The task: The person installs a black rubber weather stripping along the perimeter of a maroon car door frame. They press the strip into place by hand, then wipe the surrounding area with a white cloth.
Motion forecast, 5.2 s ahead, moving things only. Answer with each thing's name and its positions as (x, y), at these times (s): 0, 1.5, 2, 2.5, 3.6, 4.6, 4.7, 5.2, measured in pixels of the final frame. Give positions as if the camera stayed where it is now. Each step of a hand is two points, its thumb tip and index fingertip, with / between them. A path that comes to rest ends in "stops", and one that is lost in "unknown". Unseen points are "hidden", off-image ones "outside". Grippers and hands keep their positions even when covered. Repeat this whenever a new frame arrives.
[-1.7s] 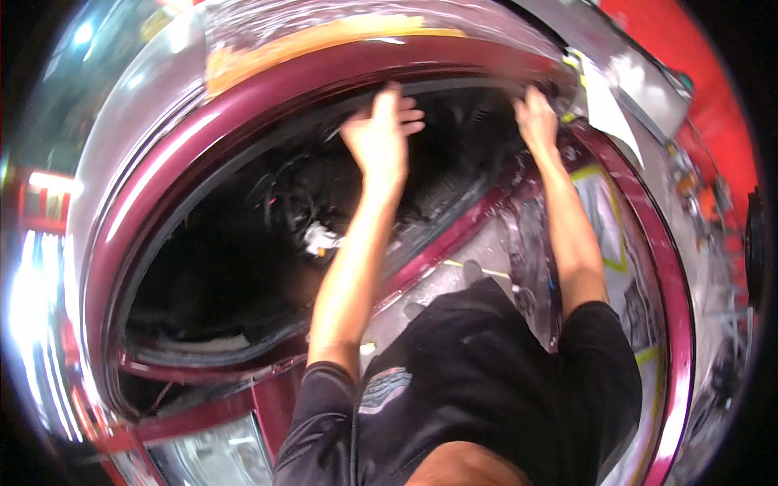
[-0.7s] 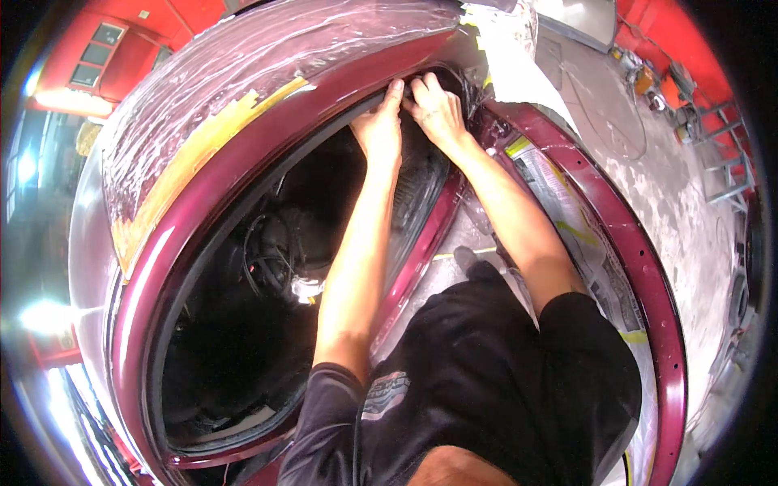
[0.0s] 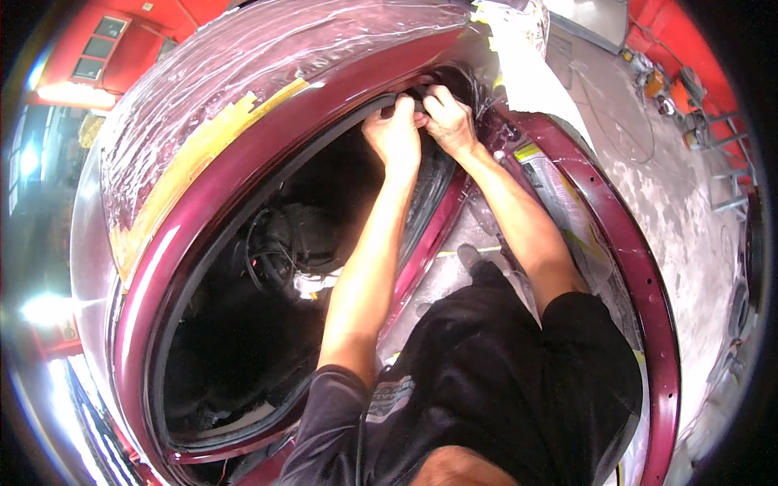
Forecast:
black rubber weather stripping: (346, 122) (363, 117) (356, 136) (356, 136) (363, 137) stops
left hand: (406, 96)/(404, 98) (410, 129)/(400, 126) (410, 163)/(400, 150) (413, 175)/(400, 155) (420, 173)/(406, 156) (420, 170)/(404, 150) (424, 165)/(403, 144) (448, 177)/(432, 148)
right hand: (425, 110)/(428, 106) (451, 179)/(442, 201) (445, 158)/(447, 151) (442, 166)/(448, 155) (447, 159)/(443, 150) (443, 151)/(447, 148) (442, 144)/(443, 142) (444, 123)/(437, 127)

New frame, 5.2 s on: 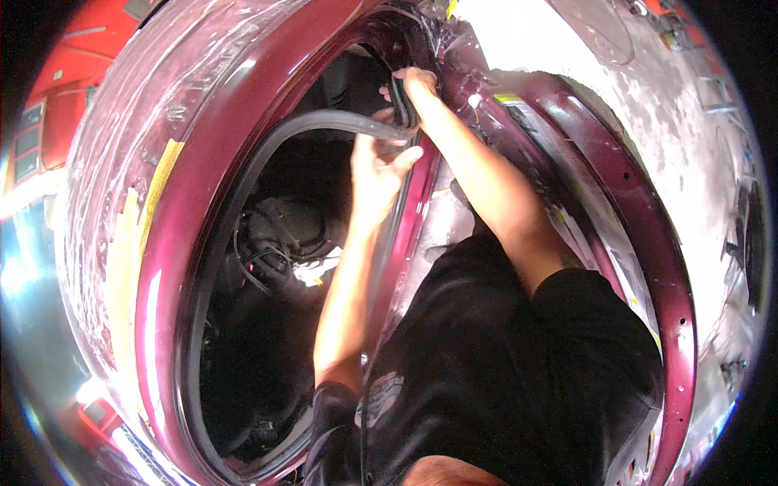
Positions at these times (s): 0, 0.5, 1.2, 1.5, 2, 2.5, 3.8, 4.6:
black rubber weather stripping: (314, 119) (313, 135) (312, 110) (307, 106) (309, 92) (299, 99) (282, 150) (277, 142)
left hand: (420, 146)/(391, 115) (413, 109)/(396, 98) (382, 64)/(369, 59) (379, 62)/(371, 57) (386, 52)/(375, 42) (358, 70)/(351, 59) (324, 144)/(317, 136) (274, 137)/(295, 129)
right hand: (400, 70)/(393, 76) (411, 77)/(398, 83) (409, 85)/(406, 77) (407, 80)/(406, 80) (408, 73)/(408, 69) (387, 56)/(387, 42) (393, 41)/(380, 28) (392, 36)/(378, 20)

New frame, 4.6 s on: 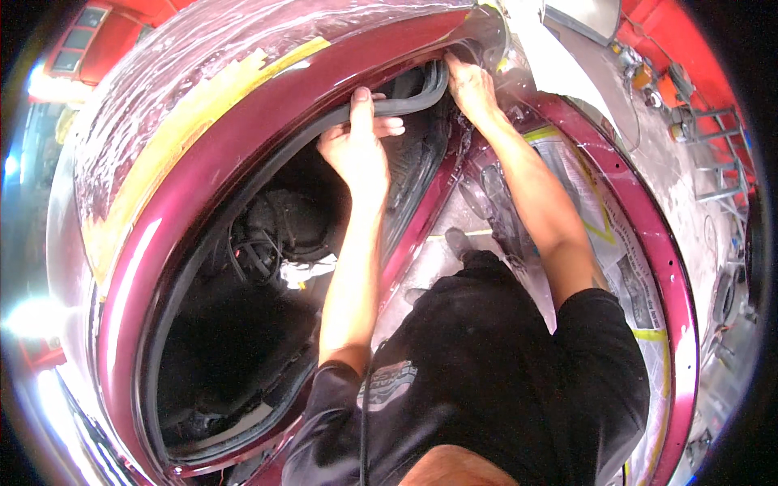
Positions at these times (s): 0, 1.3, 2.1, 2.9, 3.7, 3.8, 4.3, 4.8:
black rubber weather stripping: (340, 117) (342, 159) (341, 151) (333, 153) (311, 159) (308, 159) (304, 156) (289, 161)
left hand: (364, 95)/(376, 100) (409, 81)/(402, 81) (447, 61)/(443, 68) (399, 110)/(378, 98) (372, 113)/(373, 108) (371, 114)/(365, 108) (345, 136)/(356, 133) (335, 135)/(351, 141)
right hand: (451, 71)/(444, 55) (440, 74)/(446, 64) (452, 90)/(454, 91) (442, 74)/(436, 84) (411, 73)/(400, 87) (394, 81)/(387, 96) (395, 78)/(391, 90) (380, 86)/(375, 100)

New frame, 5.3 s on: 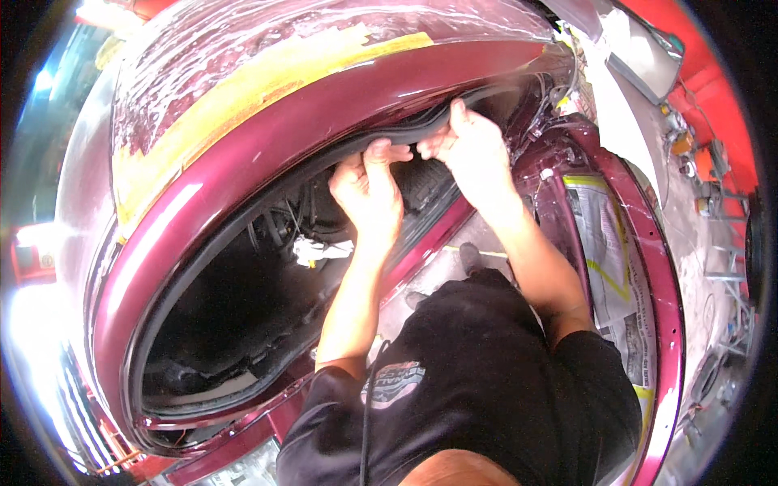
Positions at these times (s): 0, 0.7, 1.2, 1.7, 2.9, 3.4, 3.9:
black rubber weather stripping: (349, 145) (364, 153) (348, 130) (312, 102) (354, 106) (366, 86) (387, 86)
left hand: (379, 137)/(399, 146) (398, 126)/(409, 142) (386, 129)/(395, 131) (423, 123)/(413, 95) (430, 106)/(427, 96) (396, 49)/(410, 26) (422, 43)/(426, 15)
right hand: (461, 98)/(442, 120) (457, 106)/(432, 129) (448, 102)/(420, 124) (532, 134)/(529, 119) (474, 94)/(485, 28) (508, 68)/(510, 33) (524, 80)/(522, 42)

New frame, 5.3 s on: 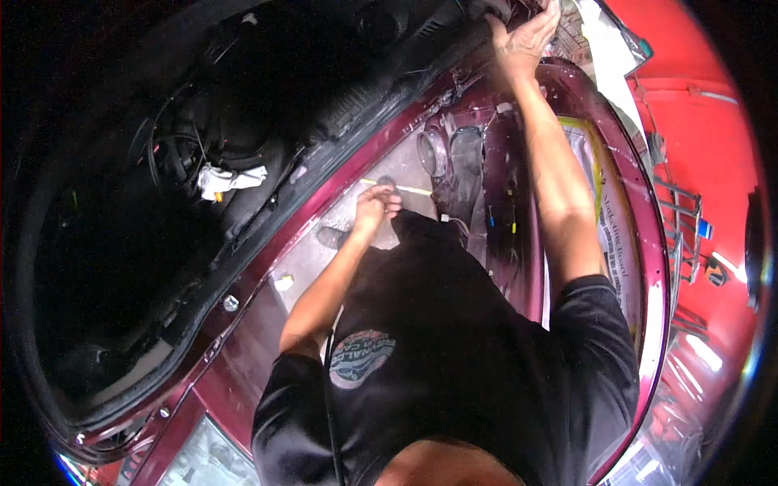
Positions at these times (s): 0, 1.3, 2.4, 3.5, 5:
white cloth: (229, 180) (229, 180) (229, 180) (229, 180) outside
left hand: (381, 198)/(391, 185) (289, 284)/(294, 282) (283, 301)/(284, 297) (369, 334)/(370, 329) (185, 415)/(158, 409)
right hand: (491, 13)/(542, 1) (427, 71)/(422, 76) (319, 231)/(306, 217) (232, 143)/(228, 140) (88, 448)/(85, 457)

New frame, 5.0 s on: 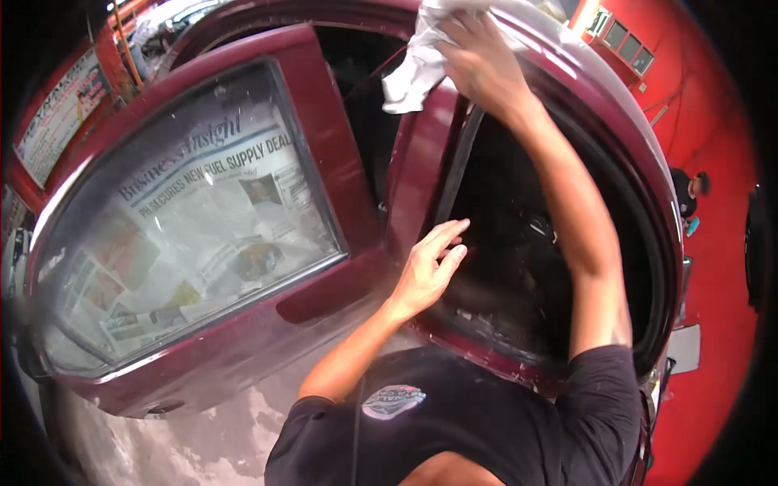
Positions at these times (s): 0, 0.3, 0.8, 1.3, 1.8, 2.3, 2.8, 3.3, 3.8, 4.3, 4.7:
black rubber weather stripping: (632, 194) (632, 194) (632, 194) (632, 194) (632, 194) (666, 252) (665, 246) (656, 220) (594, 153) (551, 127) (554, 140)
white cloth: (422, 58) (386, 162) (494, 77) (623, 261) (563, 223) (582, 180) (552, 164) (551, 162) (501, 120) (483, 148) (457, 147)
left hand: (469, 252)/(467, 217) (396, 287)/(399, 276) (400, 288)/(407, 277) (465, 268)/(473, 267) (538, 174)/(540, 171) (560, 123)/(559, 138) (535, 104)/(539, 119) (531, 116)/(532, 128) (498, 94)/(488, 85) (479, 92)/(479, 85) (464, 107)/(453, 95)
right hand: (461, 70)/(455, 50) (401, 198)/(391, 180) (517, 107)/(513, 86) (614, 272)/(614, 268) (643, 300)/(634, 282) (650, 319)/(644, 305) (655, 296)/(640, 283) (650, 265)/(631, 249) (517, 98)/(499, 100) (500, 90)/(489, 87) (480, 86)/(466, 96)

